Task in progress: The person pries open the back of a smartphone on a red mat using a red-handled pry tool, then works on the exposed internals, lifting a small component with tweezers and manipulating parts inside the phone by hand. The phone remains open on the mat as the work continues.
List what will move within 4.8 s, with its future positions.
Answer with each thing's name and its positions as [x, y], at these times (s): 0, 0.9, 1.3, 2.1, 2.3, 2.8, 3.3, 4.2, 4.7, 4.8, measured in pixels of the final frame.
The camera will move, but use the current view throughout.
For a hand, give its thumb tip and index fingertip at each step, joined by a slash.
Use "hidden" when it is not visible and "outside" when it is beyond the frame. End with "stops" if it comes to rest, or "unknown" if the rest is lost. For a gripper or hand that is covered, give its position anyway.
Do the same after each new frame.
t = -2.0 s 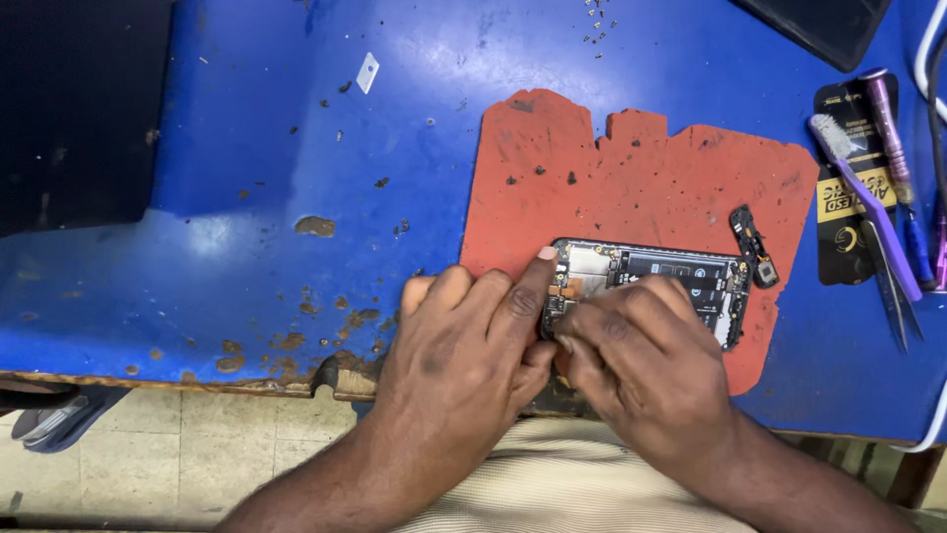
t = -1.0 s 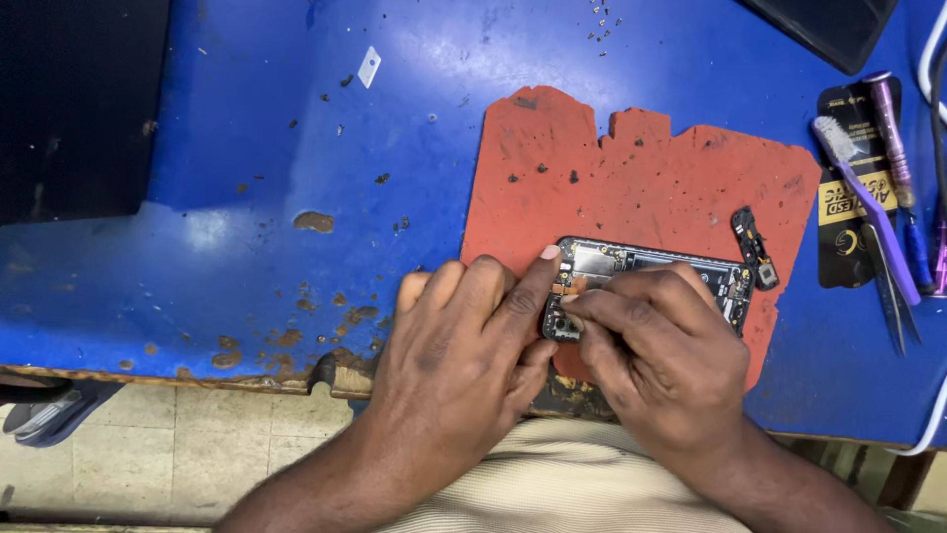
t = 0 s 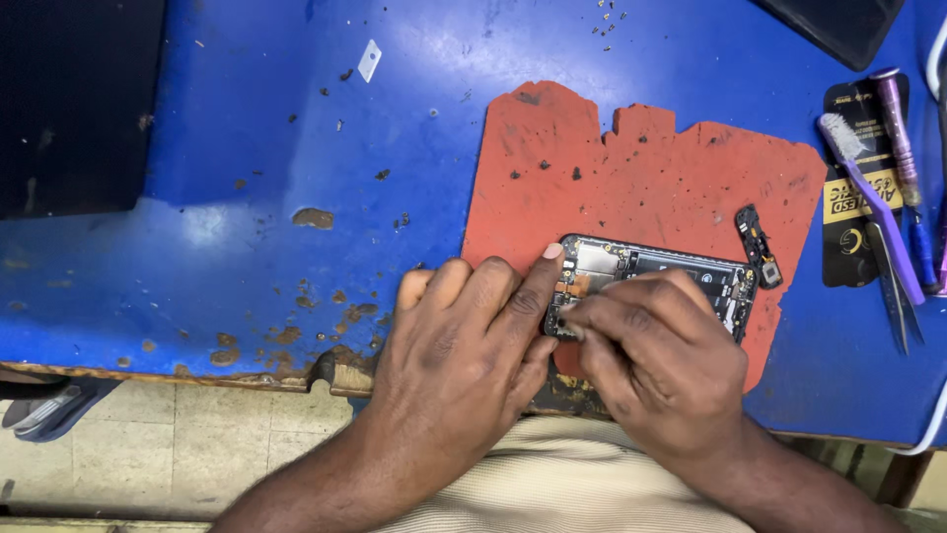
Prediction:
left hand: [547, 353]/[553, 250] [545, 354]/[554, 251] [544, 352]/[556, 248] [565, 295]/[574, 232] [576, 257]/[577, 237] [563, 263]/[580, 235] [605, 416]/[620, 328] stops
right hand: [582, 328]/[578, 309] [575, 336]/[575, 316] [567, 353]/[568, 324] [732, 334]/[742, 320] [734, 351]/[739, 334] [697, 342]/[693, 326] [657, 190]/[658, 170] [654, 192]/[654, 179] [645, 212]/[644, 198] [641, 217]/[642, 202]

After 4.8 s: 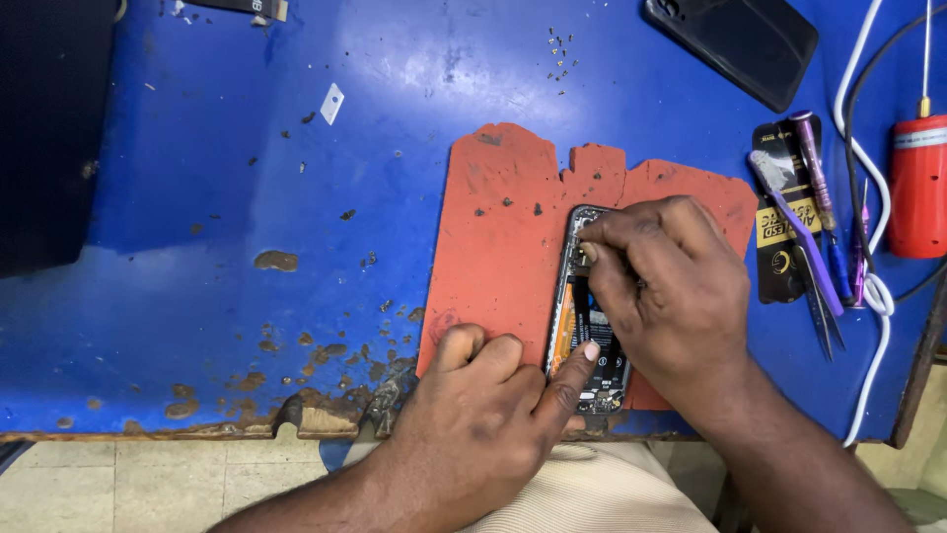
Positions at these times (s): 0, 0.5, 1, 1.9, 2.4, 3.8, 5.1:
left hand: [572, 431]/[584, 351] [572, 428]/[586, 351] [556, 416]/[581, 350] [544, 415]/[583, 348] [546, 419]/[576, 361] [548, 419]/[541, 300] [543, 410]/[548, 302]
right hand: [596, 245]/[597, 233] [590, 271]/[592, 258] [590, 273]/[593, 260] [597, 230]/[598, 216] [587, 304]/[582, 282] [572, 390]/[568, 363] [584, 426]/[567, 393]

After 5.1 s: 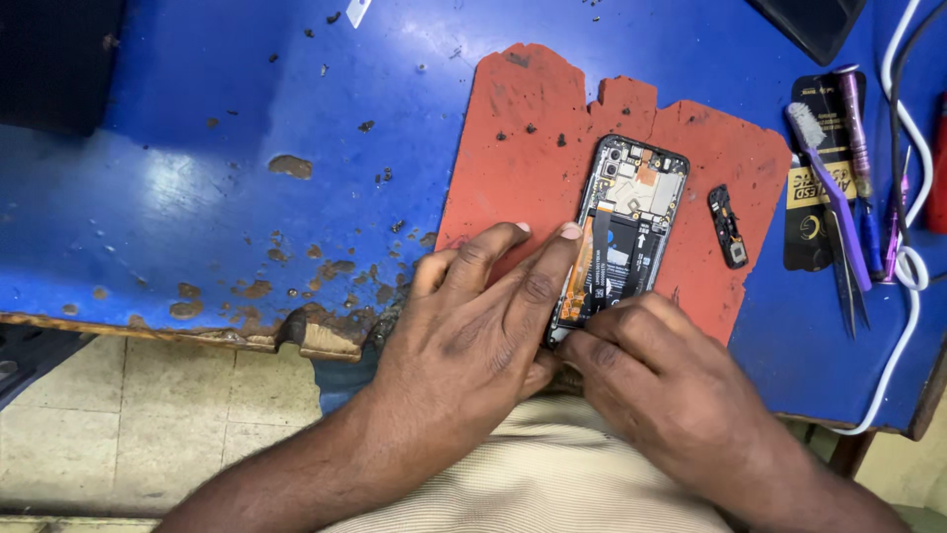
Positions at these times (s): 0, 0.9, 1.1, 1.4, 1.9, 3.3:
opened smartphone with exposed internals: [616, 249] [583, 257] [600, 276] [640, 291] [632, 291] [632, 293]
small black speaker module: [728, 227] [724, 220] [748, 199] stops
left hand: [552, 358]/[567, 238] [536, 329]/[587, 212] [560, 333]/[644, 224] [574, 345]/[605, 206] [543, 355]/[516, 287] [545, 354]/[523, 299]
right hand: [592, 380]/[578, 342] [727, 269]/[726, 257] [774, 253]/[783, 239] [689, 276]/[697, 256] [571, 260]/[578, 240] [572, 269]/[574, 249]

